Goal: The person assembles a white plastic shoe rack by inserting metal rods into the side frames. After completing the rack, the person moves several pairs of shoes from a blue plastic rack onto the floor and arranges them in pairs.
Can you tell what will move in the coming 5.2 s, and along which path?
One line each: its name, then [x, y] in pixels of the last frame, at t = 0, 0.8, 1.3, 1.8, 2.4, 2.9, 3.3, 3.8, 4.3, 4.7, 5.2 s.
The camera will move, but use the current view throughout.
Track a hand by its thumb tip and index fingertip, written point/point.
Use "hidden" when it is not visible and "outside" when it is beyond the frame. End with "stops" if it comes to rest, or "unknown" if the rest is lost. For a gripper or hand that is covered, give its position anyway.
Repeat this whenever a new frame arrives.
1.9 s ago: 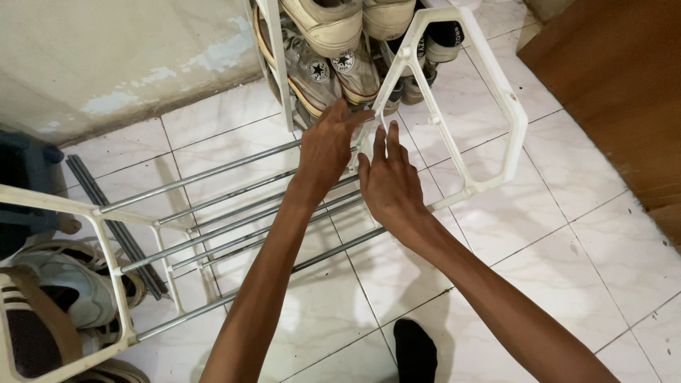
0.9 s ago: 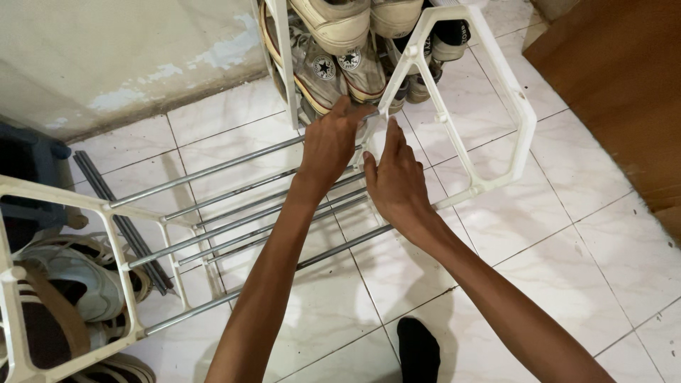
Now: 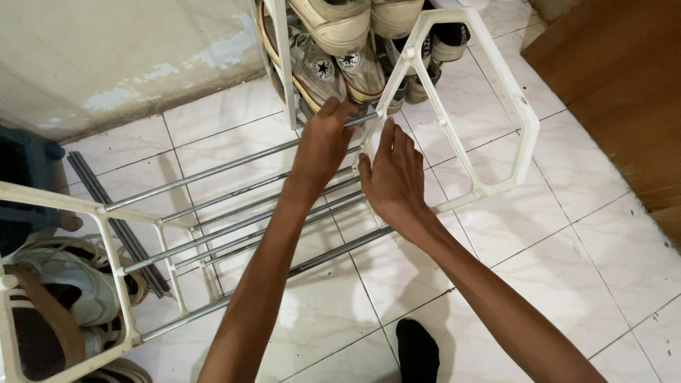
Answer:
white plastic shoe rack: [271, 218] [272, 224] [272, 223] [270, 225] [275, 220] [270, 223] [270, 224] [274, 228] [277, 226] [276, 221] [283, 182]
silver metal rod: [243, 161] [242, 162] [238, 161] [235, 164] [244, 161] [246, 163] [245, 165] [249, 166] [247, 171] [238, 146] [238, 146]
left hand: [357, 127]/[355, 113] [353, 125]/[350, 124] [353, 124]/[348, 126] [351, 124]/[349, 127] [351, 127]/[347, 117] [355, 129]/[346, 126] [356, 128]/[344, 126] [349, 134]/[350, 124] [350, 134]/[350, 126] [315, 184]/[307, 150] [311, 268]/[278, 188]
right hand: [361, 159]/[394, 117] [358, 155]/[386, 114] [362, 142]/[389, 105] [365, 146]/[388, 104] [363, 145]/[393, 109] [360, 148]/[394, 108] [360, 148]/[390, 106] [361, 146]/[394, 109] [361, 145]/[394, 112] [368, 135]/[396, 113] [299, 220]/[307, 167]

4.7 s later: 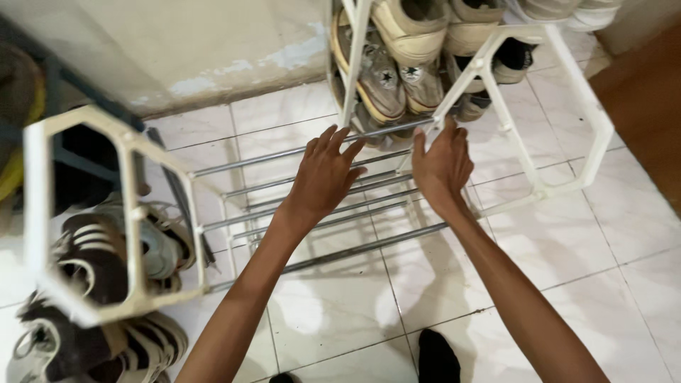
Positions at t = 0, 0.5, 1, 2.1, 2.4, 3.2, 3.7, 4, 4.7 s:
white plastic shoe rack: [319, 202] [340, 149] stops
bundle of metal rods: [181, 197] [181, 197] [181, 197] [181, 197] [181, 197] [164, 198] [170, 189] [163, 202] [232, 235]
left hand: [365, 170]/[362, 139] [349, 246]/[331, 169] [348, 207]/[335, 159] [171, 249]/[168, 243] [173, 295]/[160, 275] [192, 282]/[174, 265] [197, 278]/[179, 260] [204, 278]/[184, 255] [259, 252]/[258, 232]
right hand: [418, 133]/[447, 117] [347, 199]/[361, 152] [349, 166]/[360, 142] [191, 247]/[179, 241] [168, 266]/[169, 261] [183, 252]/[182, 228] [213, 250]/[210, 238] [234, 259]/[227, 245] [317, 248]/[307, 240]

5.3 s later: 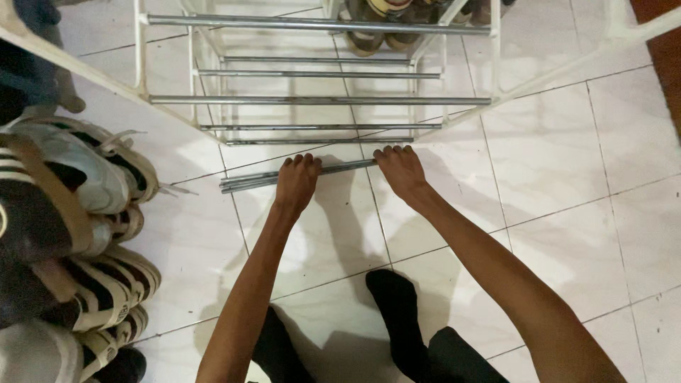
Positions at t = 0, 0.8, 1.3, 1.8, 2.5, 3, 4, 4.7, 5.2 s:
bundle of metal rods: [314, 171] [320, 217] stops
metal rod with dark tip: hidden [342, 153] [350, 134] [349, 75] [358, 58] [349, 40] [329, 48] [328, 65] [285, 41]
silver metal rod: hidden [304, 156] [274, 137] [272, 78] [296, 73] [305, 70] [306, 200] stops
left hand: [315, 168]/[315, 166] [332, 155]/[331, 152] [316, 141]/[310, 133] [290, 85]/[289, 71] [248, 72]/[252, 48] [198, 97]/[145, 25] [239, 64]/[194, 2] [232, 102]/[194, 54] [210, 106]/[166, 54]
right hand: [391, 167]/[385, 160] [350, 162]/[358, 157] [335, 142]/[342, 133] [347, 83]/[353, 66] [319, 65]/[329, 52] [329, 41]/[340, 30] [302, 45]/[314, 32] [298, 65]/[314, 60] [269, 47]/[277, 38]

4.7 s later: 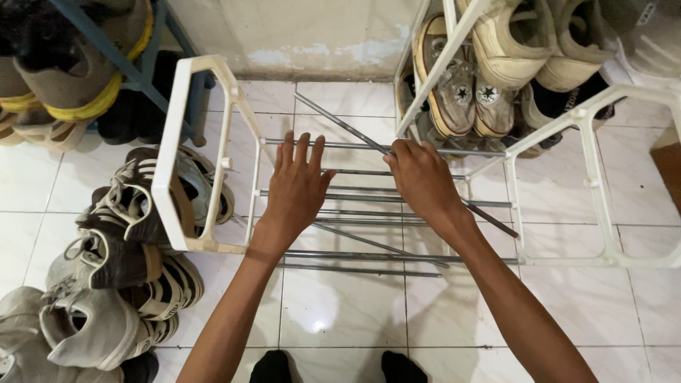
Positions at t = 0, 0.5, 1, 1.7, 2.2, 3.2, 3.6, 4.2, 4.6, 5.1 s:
white plastic shoe rack: [383, 200] [383, 200] [383, 200] [383, 223] [377, 224] [372, 216] [362, 221] [351, 226] stops
metal rod with dark tip: [408, 163] [388, 145] [427, 120] [439, 130] [431, 126] [426, 127] [422, 122] [401, 124] stops
left hand: [332, 171]/[320, 137] [325, 173]/[312, 137] [291, 150]/[262, 114] [263, 143]/[217, 108] [265, 144]/[214, 110] [263, 130]/[219, 100] [242, 129]/[209, 96] [234, 155]/[187, 106] [256, 153]/[193, 104] [246, 163]/[194, 103]
right hand: [386, 158]/[397, 157] [377, 147]/[382, 142] [367, 111]/[386, 112] [376, 128]/[396, 122] [372, 126]/[390, 120] [365, 127]/[377, 118] [363, 124]/[371, 116] [341, 121]/[352, 129] [319, 127]/[329, 114] [315, 120]/[328, 118]

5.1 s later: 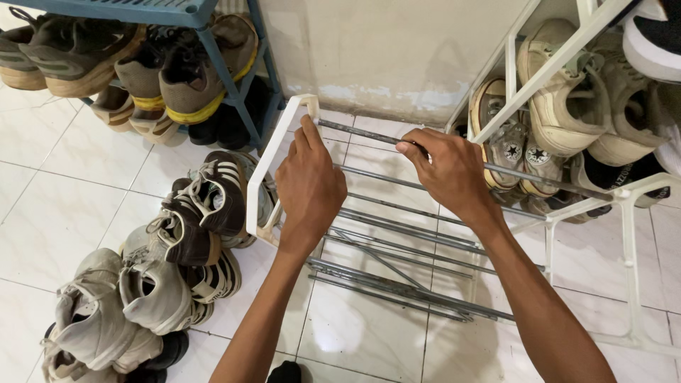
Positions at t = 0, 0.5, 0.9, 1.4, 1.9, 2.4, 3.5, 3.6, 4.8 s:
white plastic shoe rack: [415, 234] [425, 235] [436, 231] [438, 230] [449, 232] [429, 234] [443, 238] stops
metal rod with dark tip: [465, 160] [465, 158] [467, 157] [464, 155] [476, 157] [453, 157] [454, 156] [452, 155] [461, 155]
left hand: [326, 171]/[301, 118] [336, 166]/[304, 117] [341, 171]/[311, 116] [343, 173]/[314, 118] [410, 159]/[388, 112] [562, 198]/[580, 177] [615, 186]/[617, 183] [615, 186]/[616, 183] [592, 185]/[573, 182]
right hand: [395, 144]/[403, 144] [397, 144]/[407, 143] [394, 145]/[407, 147] [396, 140]/[411, 146] [451, 146]/[459, 143] [591, 213]/[609, 199] [590, 233]/[639, 211] [588, 233]/[637, 211] [618, 208]/[646, 205]

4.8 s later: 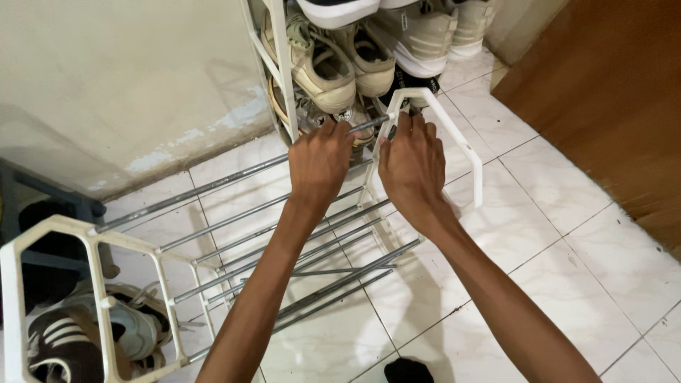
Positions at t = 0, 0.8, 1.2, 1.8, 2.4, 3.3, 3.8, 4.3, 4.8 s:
metal rod with dark tip: [243, 173] [237, 180] [236, 175] [236, 176] [239, 177] [236, 174] [237, 173] [233, 179] [231, 181]
left hand: [356, 133]/[344, 138] [357, 138]/[346, 129] [328, 145]/[314, 142] [310, 154]/[307, 146] [321, 149]/[303, 151] [320, 147]/[310, 138] [342, 136]/[328, 134] [343, 133]/[330, 131] [344, 134]/[329, 137]
right hand: [383, 140]/[398, 126] [388, 135]/[398, 119] [380, 136]/[395, 121] [343, 149]/[333, 130] [322, 140]/[321, 141] [345, 152]/[358, 119] [382, 130]/[397, 105] [383, 132]/[392, 105] [387, 136]/[389, 104]

